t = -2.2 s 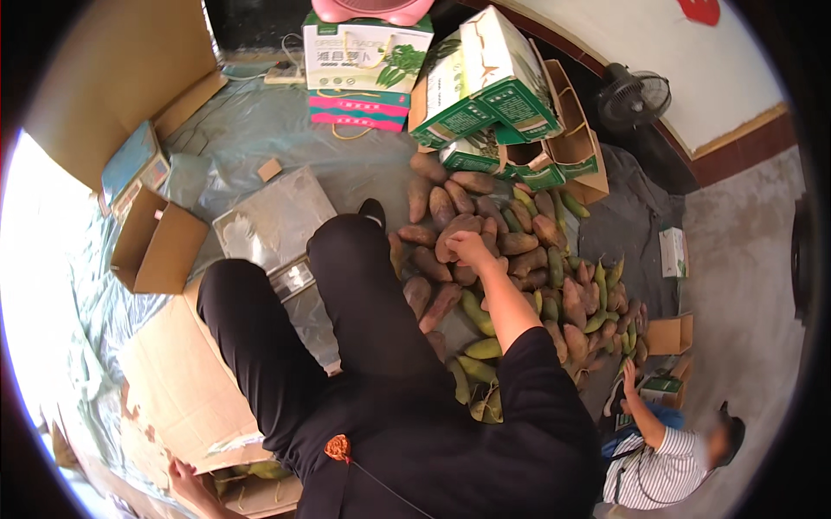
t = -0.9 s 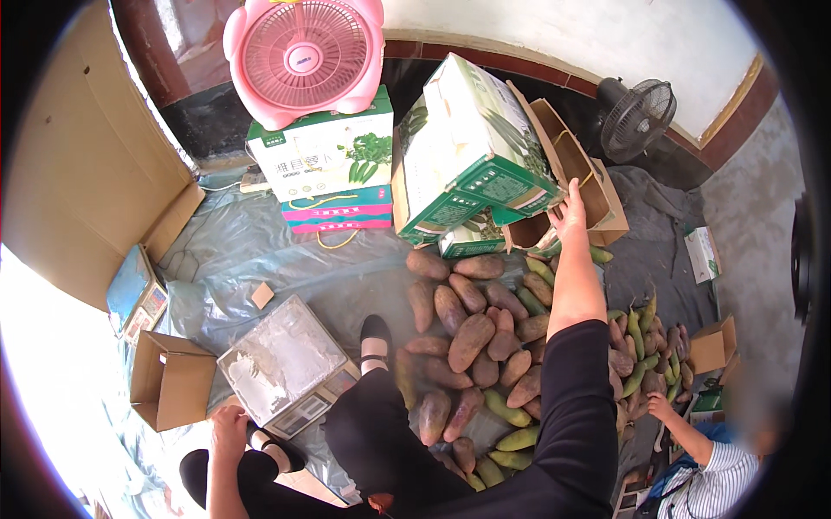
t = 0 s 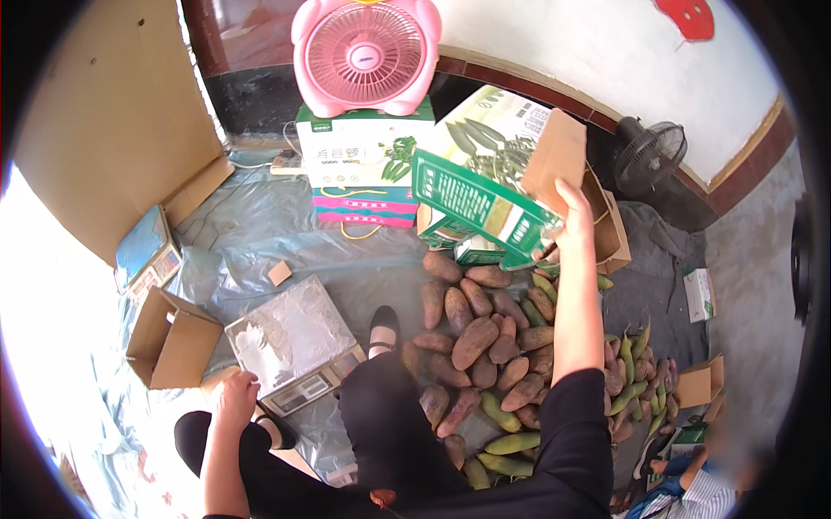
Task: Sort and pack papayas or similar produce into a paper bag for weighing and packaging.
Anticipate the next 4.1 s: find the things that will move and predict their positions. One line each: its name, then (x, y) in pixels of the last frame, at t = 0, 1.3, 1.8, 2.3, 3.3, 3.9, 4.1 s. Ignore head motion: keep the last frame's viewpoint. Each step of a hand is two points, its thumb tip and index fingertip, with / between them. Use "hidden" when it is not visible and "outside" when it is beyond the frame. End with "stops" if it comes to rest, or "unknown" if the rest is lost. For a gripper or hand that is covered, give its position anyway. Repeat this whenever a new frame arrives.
green and white cardboard gift bag with yellow handles: (500, 175) (264, 313) (266, 322) (255, 323) (255, 330) (265, 330) (258, 334)
pinkish-brown oblong fruit: hidden hidden (552, 405) (552, 405) (532, 410) (418, 316) (300, 308)
left hand: (257, 387)/(256, 382) (248, 383)/(237, 351) (246, 379)/(248, 365) (240, 378)/(238, 365) (243, 385)/(243, 372) (253, 387)/(256, 378) (246, 387)/(255, 375)
right hand: (561, 183)/(554, 174) (361, 328)/(354, 315) (451, 451)/(448, 449) (502, 454)/(505, 448) (532, 414)/(537, 415) (429, 346)/(430, 312) (321, 337)/(318, 303)

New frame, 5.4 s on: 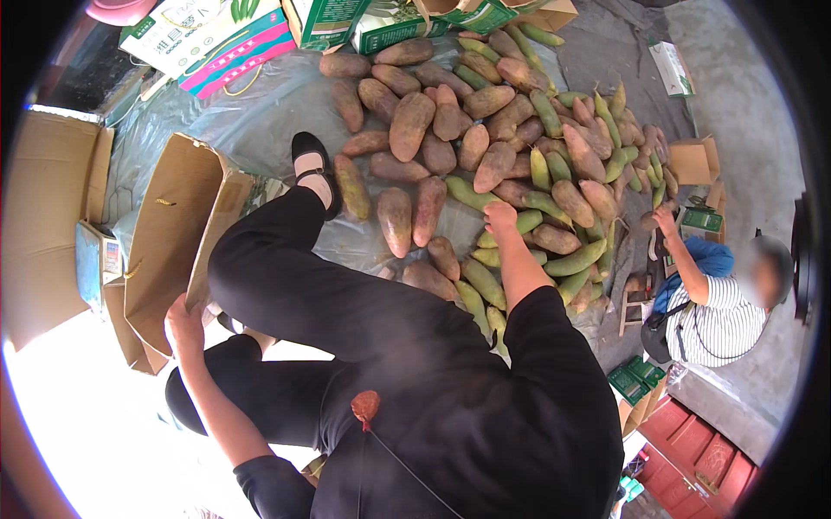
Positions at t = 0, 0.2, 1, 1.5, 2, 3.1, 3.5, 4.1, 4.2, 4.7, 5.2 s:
green and white cardboard gift bag with yellow handles: (182, 240) (186, 236) (188, 239) (185, 247) (178, 265) (183, 237) (181, 241) (184, 239) (183, 239) (186, 233) (183, 252)
plump brown oblong fruit: (495, 167) (495, 167) (492, 171) (433, 124) (153, 217) hidden hidden hidden hidden hidden hidden
tan-brown oblong fruit: (573, 204) (573, 204) (573, 204) (573, 204) (573, 204) (573, 204) (573, 204) (563, 194) (553, 186) (387, 96) (175, 196)
left hand: (197, 306)/(192, 296) (195, 307)/(192, 297) (197, 310)/(194, 302) (204, 311)/(200, 300) (206, 307)/(207, 292) (197, 302)/(195, 291) (194, 307)/(192, 296) (197, 312)/(195, 298) (196, 310)/(193, 297) (203, 304)/(205, 291) (207, 307)/(211, 292)
right hand: (480, 209)/(483, 206) (487, 189)/(498, 187) (489, 172)/(490, 177) (456, 149)/(440, 135) (184, 213)/(192, 200) (423, 160)/(423, 150) (558, 195)/(563, 178) (557, 204)/(563, 188) (549, 192)/(558, 174) (423, 89)/(421, 64) (178, 194)/(169, 150)

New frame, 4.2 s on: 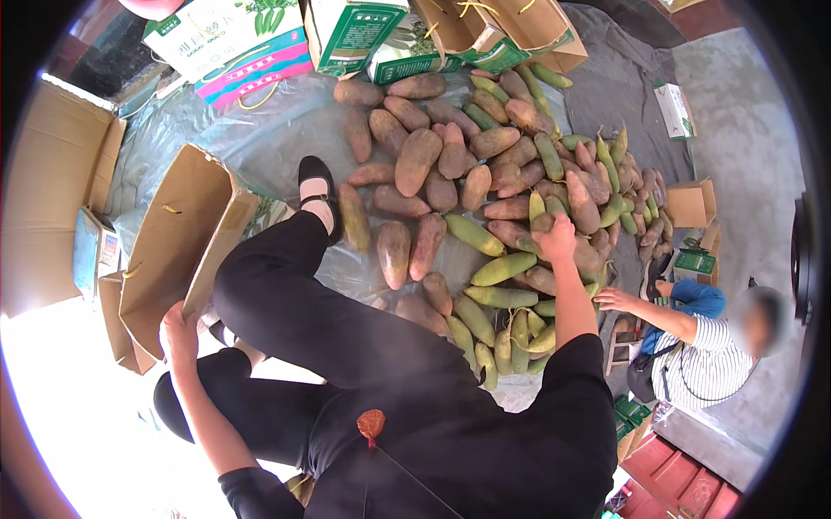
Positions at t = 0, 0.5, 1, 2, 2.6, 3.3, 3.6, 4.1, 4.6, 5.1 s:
tan-brown oblong fruit: (549, 230) (404, 134) (191, 203) hidden hidden hidden hidden hidden hidden hidden
orange-tan oblong fruit: (476, 188) (476, 188) (476, 188) (476, 188) (480, 190) (468, 194) (385, 132) (176, 241) hidden hidden
left hand: (191, 319)/(189, 305) (199, 314)/(201, 302) (202, 318)/(208, 303) (198, 314)/(195, 302) (198, 320)/(198, 309) (202, 319)/(206, 304) (201, 316)/(204, 304) (206, 313)/(210, 299) (203, 314)/(201, 300) (333, 396)/(325, 389)
right hand: (544, 235)/(555, 218) (434, 133)/(433, 106) (187, 206)/(182, 160) (460, 208)/(467, 197) (475, 189)/(487, 163) (479, 197)/(502, 177) (411, 149)/(436, 104) (181, 242)/(175, 200) (266, 204)/(263, 186) (438, 287)/(438, 281)

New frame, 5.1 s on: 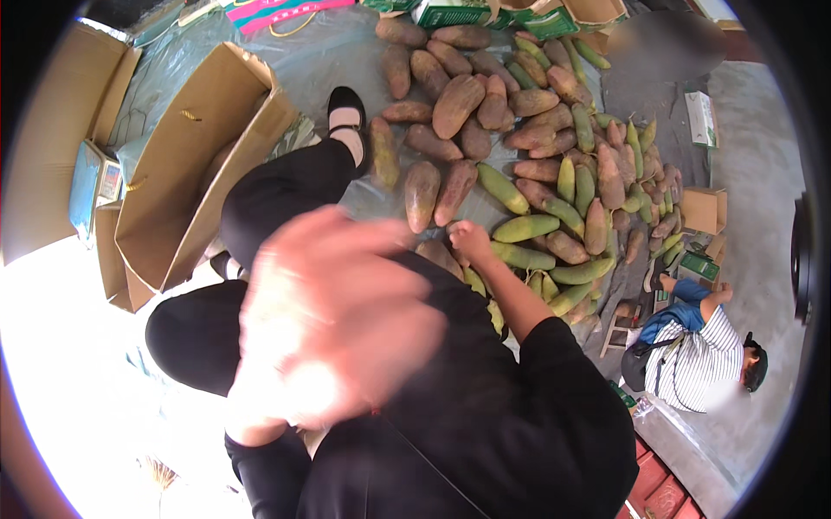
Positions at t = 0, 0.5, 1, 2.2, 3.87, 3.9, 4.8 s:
dull green oblong fruit: (564, 215) (564, 215) (564, 215) (553, 200) hidden hidden hidden
left hand: (401, 319)/(407, 304) (552, 364)/(555, 367) (183, 248)/(160, 226) (233, 250)/(198, 218) (201, 259)/(179, 219) (198, 260)/(177, 220) (171, 249)/(158, 227)
right hand: (459, 237)/(460, 232) (476, 232)/(477, 229) (552, 215)/(552, 193) (554, 213)/(556, 190) (485, 241)/(484, 240) (488, 246)/(488, 246) (505, 237)/(502, 230)

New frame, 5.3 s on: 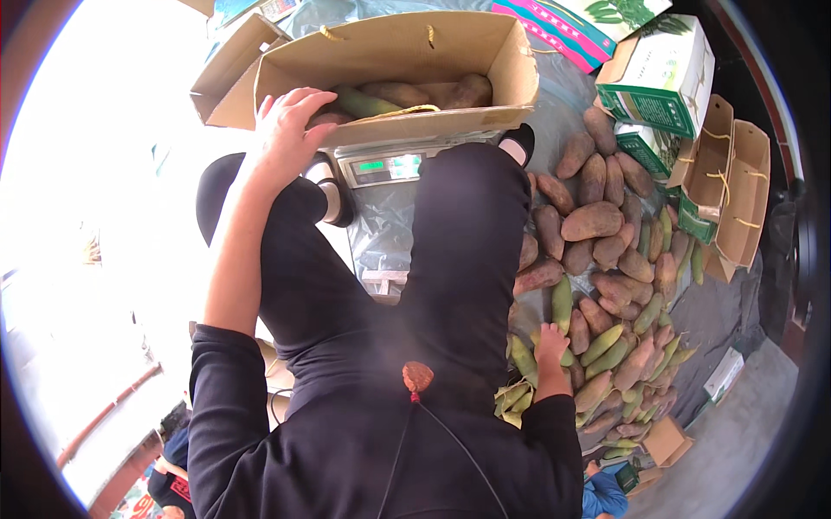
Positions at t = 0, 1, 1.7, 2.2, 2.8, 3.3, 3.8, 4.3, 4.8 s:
yellow-green oblong fruit: (556, 350) (564, 69) (407, 80) stops
green oblong fruit: (561, 302) (561, 302) (561, 302) (561, 302) (561, 302) (561, 302) (554, 298) (542, 297) (540, 312)
left hand: (329, 123)/(331, 96) (336, 137)/(347, 122) (339, 129)/(352, 113) (339, 129)/(349, 112) (320, 127)/(332, 111) (316, 118)/(326, 100) (318, 119)/(322, 104) (318, 119)/(323, 105) (328, 129)/(333, 118)
right hand: (542, 341)/(545, 330) (576, 82)/(621, 41) (571, 230)/(574, 221) (514, 314)/(515, 308) (501, 307)/(505, 304) (545, 309)/(555, 305) (540, 316)/(564, 308) (525, 310)/(547, 313) (531, 312)/(537, 311)

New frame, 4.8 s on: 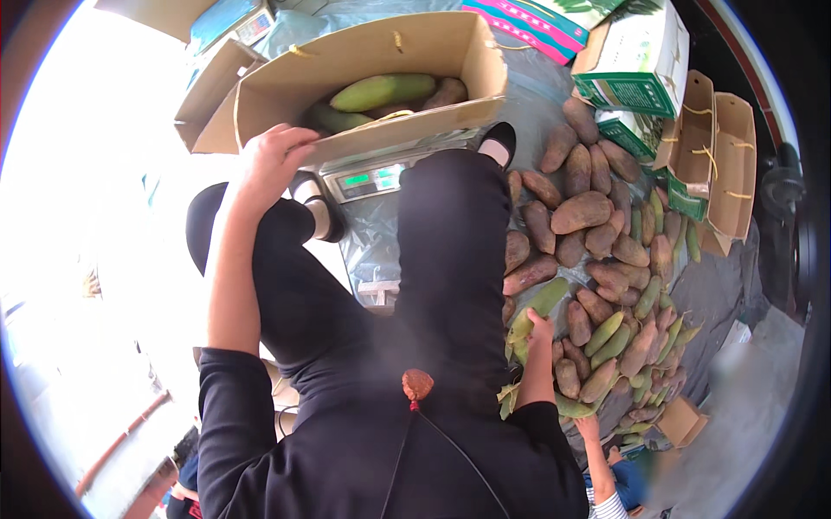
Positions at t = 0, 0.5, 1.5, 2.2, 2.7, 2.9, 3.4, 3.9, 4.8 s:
green oblong fruit: (539, 309) (604, 151) (432, 108) (432, 108) (432, 108) (432, 108) hidden hidden hidden
left hand: (311, 147)/(315, 136) (315, 143)/(322, 129) (308, 143)/(312, 127) (316, 133)/(321, 116) (292, 115)/(295, 98) (279, 117)/(281, 101) (276, 114)/(279, 99) (272, 110)/(275, 96) (261, 98)/(264, 84)
right hand: (530, 310)/(536, 308) (586, 196)/(610, 160) (547, 182)/(550, 166) (507, 308)/(505, 305) (501, 307)/(504, 302) (496, 310)/(499, 307) (490, 316)/(493, 312) (495, 346)/(494, 348) (507, 387)/(513, 387)

